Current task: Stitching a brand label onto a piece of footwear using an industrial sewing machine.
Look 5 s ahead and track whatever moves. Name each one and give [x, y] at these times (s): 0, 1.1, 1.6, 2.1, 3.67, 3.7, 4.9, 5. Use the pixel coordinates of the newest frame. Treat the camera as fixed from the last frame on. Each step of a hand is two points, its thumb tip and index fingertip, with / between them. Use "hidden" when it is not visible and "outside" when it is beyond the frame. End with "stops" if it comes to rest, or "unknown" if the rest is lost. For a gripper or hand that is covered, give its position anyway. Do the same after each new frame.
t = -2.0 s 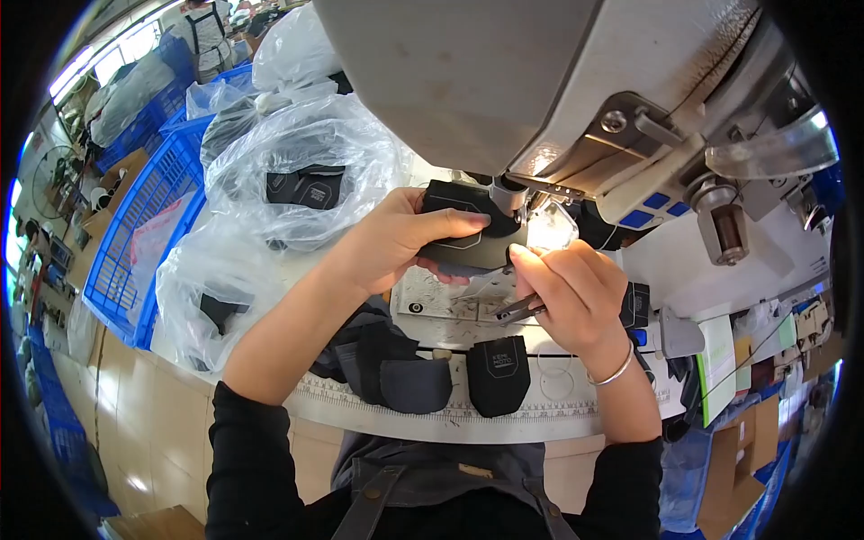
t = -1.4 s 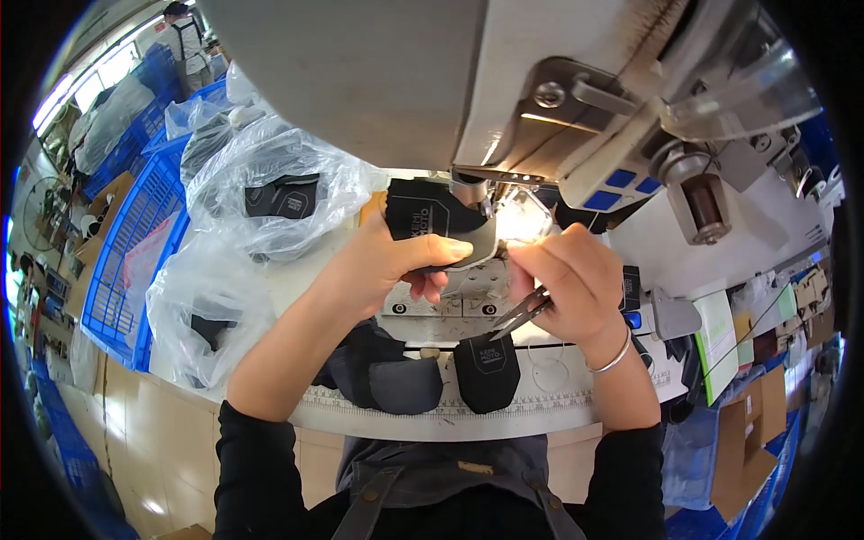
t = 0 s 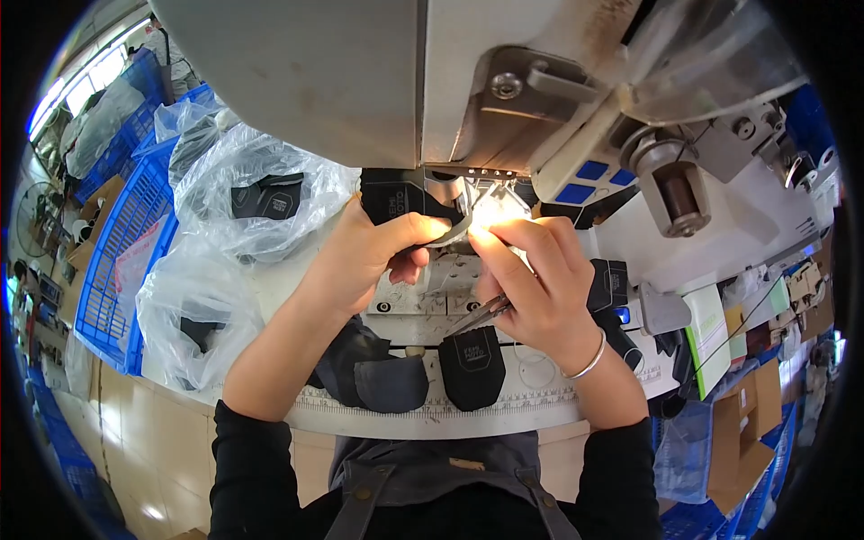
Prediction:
black logo shoe tongue piece: [409, 207] [403, 207] [409, 235] [414, 243] [418, 242] [418, 242] [425, 231] [427, 230]
left hand: [436, 219]/[439, 217] [435, 224]/[431, 239] [445, 258]/[449, 268] [448, 209]/[454, 197] [445, 225]/[459, 207] [445, 225]/[460, 207] [442, 230]/[452, 206] [444, 240]/[452, 204]

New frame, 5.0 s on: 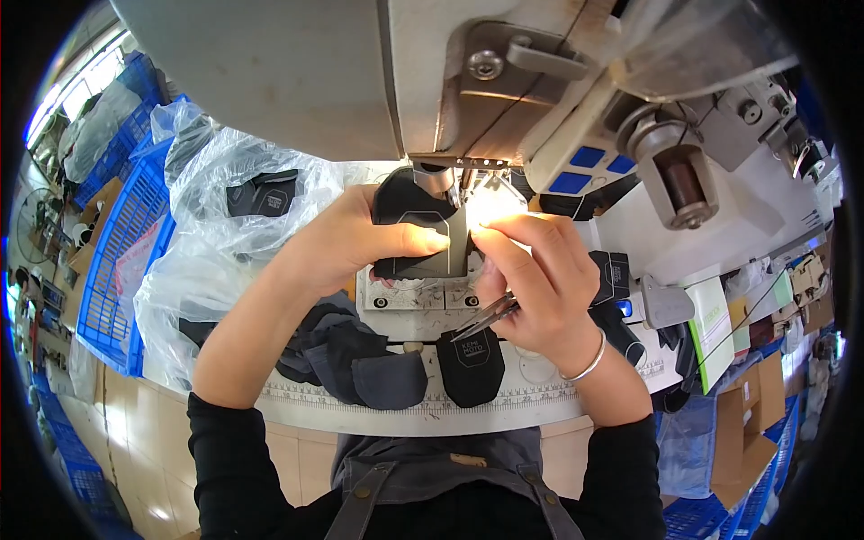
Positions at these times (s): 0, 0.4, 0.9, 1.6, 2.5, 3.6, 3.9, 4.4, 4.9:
black logo shoe tongue piece: [420, 224] [420, 224] [418, 221] [417, 213] [412, 200] stops
metal thread snips: [486, 317] [489, 316] [480, 312] [472, 312] [489, 300] [654, 294] [653, 294] [600, 353] [594, 354]
left hand: [438, 234]/[446, 197] [435, 241]/[444, 197] [442, 239]/[447, 196] [438, 225]/[449, 193] [439, 183]/[442, 185] [433, 194]/[435, 195] stops
right hand: [505, 258]/[489, 235] [484, 260]/[484, 248] [490, 266]/[485, 250] [482, 259]/[479, 244] [492, 255]/[483, 223] [645, 291]/[656, 297] [645, 293]/[656, 299] [588, 322]/[601, 336] [577, 329]/[591, 342]

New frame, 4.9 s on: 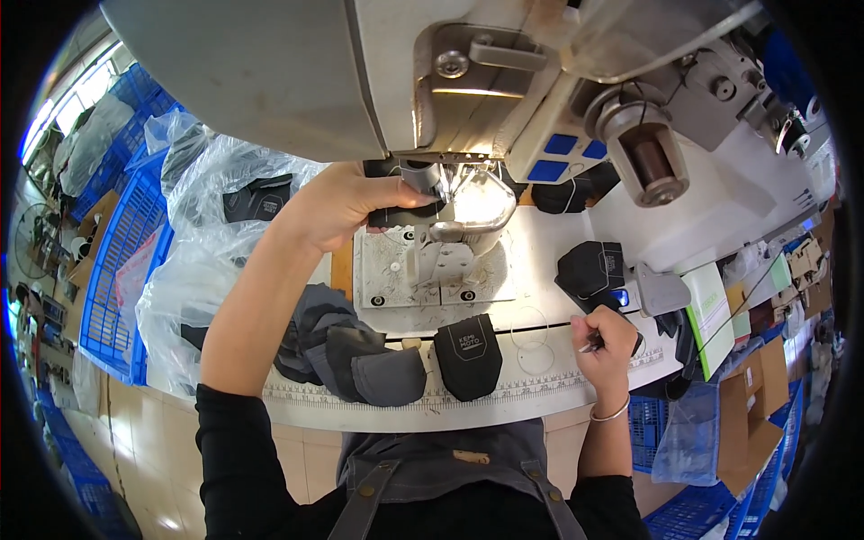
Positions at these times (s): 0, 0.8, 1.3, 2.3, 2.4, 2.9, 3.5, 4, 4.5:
black logo shoe tongue piece: [401, 200] [402, 203] [400, 197] [403, 195] [393, 190] [359, 304] [398, 323] [395, 395] [413, 426]
metal thread snips: [591, 344] [587, 347] [586, 345] [588, 348] [582, 348] [520, 370] [454, 384] [498, 384] [483, 379]
left hand: [420, 192]/[425, 186] [411, 182]/[417, 193] [413, 170]/[429, 190] [413, 168]/[420, 185] [395, 160]/[405, 168] [353, 303]/[378, 299] [396, 331]/[420, 313] [383, 420]/[380, 425] [365, 477]/[387, 466]
right hand: [573, 320]/[588, 332] [571, 320]/[583, 334] [569, 320]/[582, 333] [570, 325]/[583, 338] [566, 325]/[580, 338] [502, 381]/[519, 346] [449, 394]/[461, 360] [484, 399]/[487, 371] [481, 388]/[470, 365]

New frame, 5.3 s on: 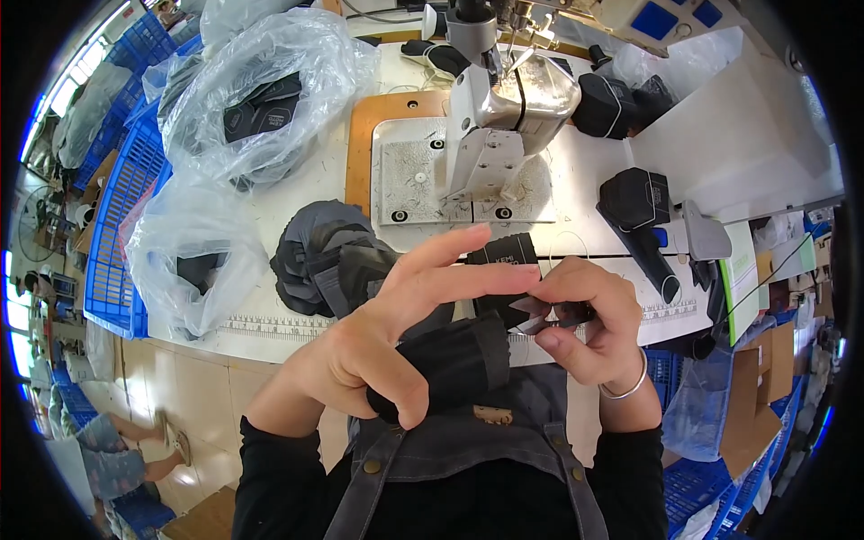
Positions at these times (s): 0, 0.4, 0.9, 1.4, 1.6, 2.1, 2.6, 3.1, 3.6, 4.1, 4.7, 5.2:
black logo shoe tongue piece: [443, 367] [445, 370] [466, 322] [476, 287] [452, 279] [492, 281] [496, 302] [392, 261] [294, 172] [323, 125] [293, 200] [300, 189]
metal thread snips: [547, 315] [569, 299] [558, 348] [579, 296] [597, 283] [571, 291] [550, 313] [589, 292] [587, 287] [613, 299] [608, 301] [575, 287]
left hand: [416, 431]/[395, 418] [422, 433]/[400, 417] [471, 334]/[484, 303] [441, 286]/[467, 295] [425, 279]/[448, 285] [466, 315]/[472, 300] [466, 331]/[478, 313] [372, 266]/[372, 268] [284, 154]/[292, 141] [312, 118]/[300, 107] [287, 195]/[277, 186] [422, 315]/[412, 272]
right hand: [535, 335]/[537, 291] [530, 307]/[536, 277] [514, 339]/[522, 299] [545, 294]/[528, 308] [569, 285]/[543, 286] [532, 297]/[535, 291] [504, 317]/[507, 290] [543, 292]/[542, 308] [559, 289]/[549, 308] [581, 294]/[570, 313] [579, 297]/[568, 315] [543, 279]/[552, 242]

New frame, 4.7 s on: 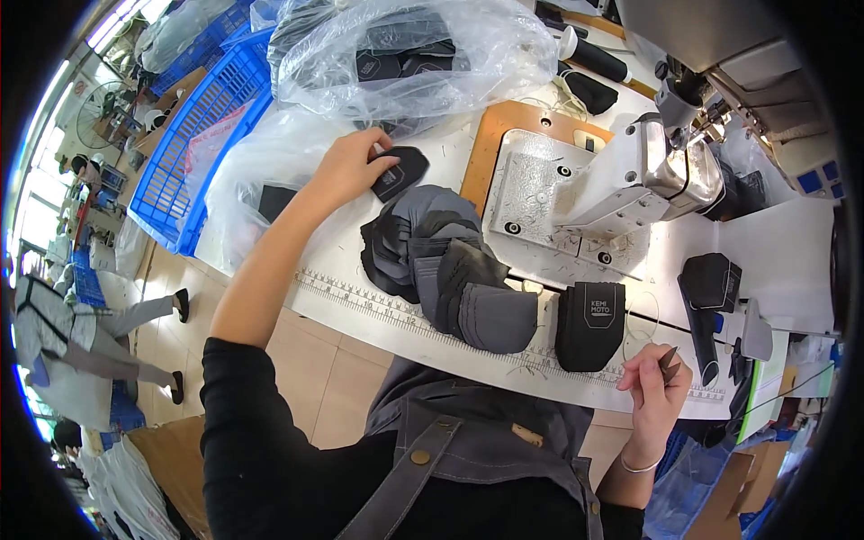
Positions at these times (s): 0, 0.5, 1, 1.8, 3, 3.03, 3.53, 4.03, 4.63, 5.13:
metal thread snips: [668, 366] [646, 344] [620, 323] [674, 344] [672, 367] [673, 370] [662, 365] [661, 386] [649, 377] [654, 377]
black logo shoe tongue piece: [590, 324] [590, 324] [600, 317] [643, 311] [618, 343] [617, 345] [613, 348] [611, 367] [597, 365] [597, 368]
grey fabric lining piece: [499, 317] [499, 317] [501, 322] [509, 313] [516, 286] [517, 286] [538, 331] [564, 359] [578, 350] [577, 353]
left hand: [393, 164]/[384, 152] [501, 326]/[507, 283] [507, 324]/[506, 310] [516, 315]/[541, 287] [529, 289]/[536, 252] [531, 284]/[538, 241] [559, 337]/[593, 319] [578, 379]/[593, 359] [574, 358]/[573, 337] [572, 359]/[562, 348]
right hand: [648, 354]/[630, 367] [621, 328]/[640, 297] [596, 331]/[628, 279] [644, 323]/[659, 296] [618, 358]/[624, 350] [619, 358]/[623, 349] [607, 360]/[621, 346] [597, 386]/[617, 367] [588, 376]/[610, 369] [592, 380]/[609, 373]

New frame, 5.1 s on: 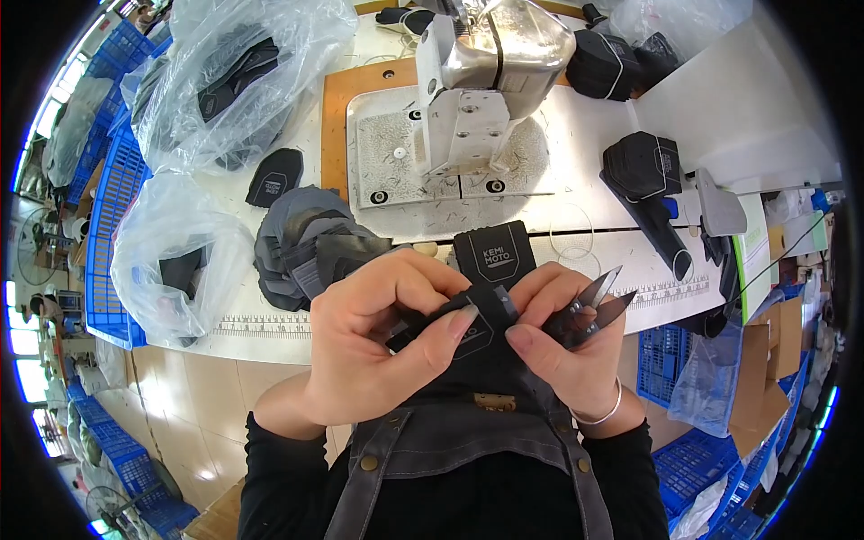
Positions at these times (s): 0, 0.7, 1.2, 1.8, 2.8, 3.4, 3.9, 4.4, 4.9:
metal thread snips: [589, 310] [582, 309] [580, 320] [576, 321] [553, 120] [563, 111] [554, 113] [557, 110] [557, 103]
black logo shoe tongue piece: [473, 337] [475, 337] [475, 342] [474, 345] [424, 135] [424, 121] [421, 119] [418, 117] [417, 108]
grey fabric lining piece: [497, 305] [500, 308] [502, 314] [502, 319] [478, 105] [483, 92] [480, 88] [480, 87] hidden
left hand: [461, 327]/[442, 319] [457, 326]/[433, 323] [461, 330]/[437, 327] [464, 333]/[445, 326] [442, 68]/[434, 93] [430, 48]/[447, 59] [427, 52]/[452, 54] [423, 55]/[449, 54] [419, 50]/[444, 47]
right hand: [508, 337]/[526, 323] [499, 338]/[525, 325] [501, 338]/[508, 313] [501, 337]/[508, 320] [489, 129]/[496, 161] [493, 112]/[493, 148] [488, 116]/[488, 149] [484, 113]/[480, 142] [486, 103]/[481, 137]

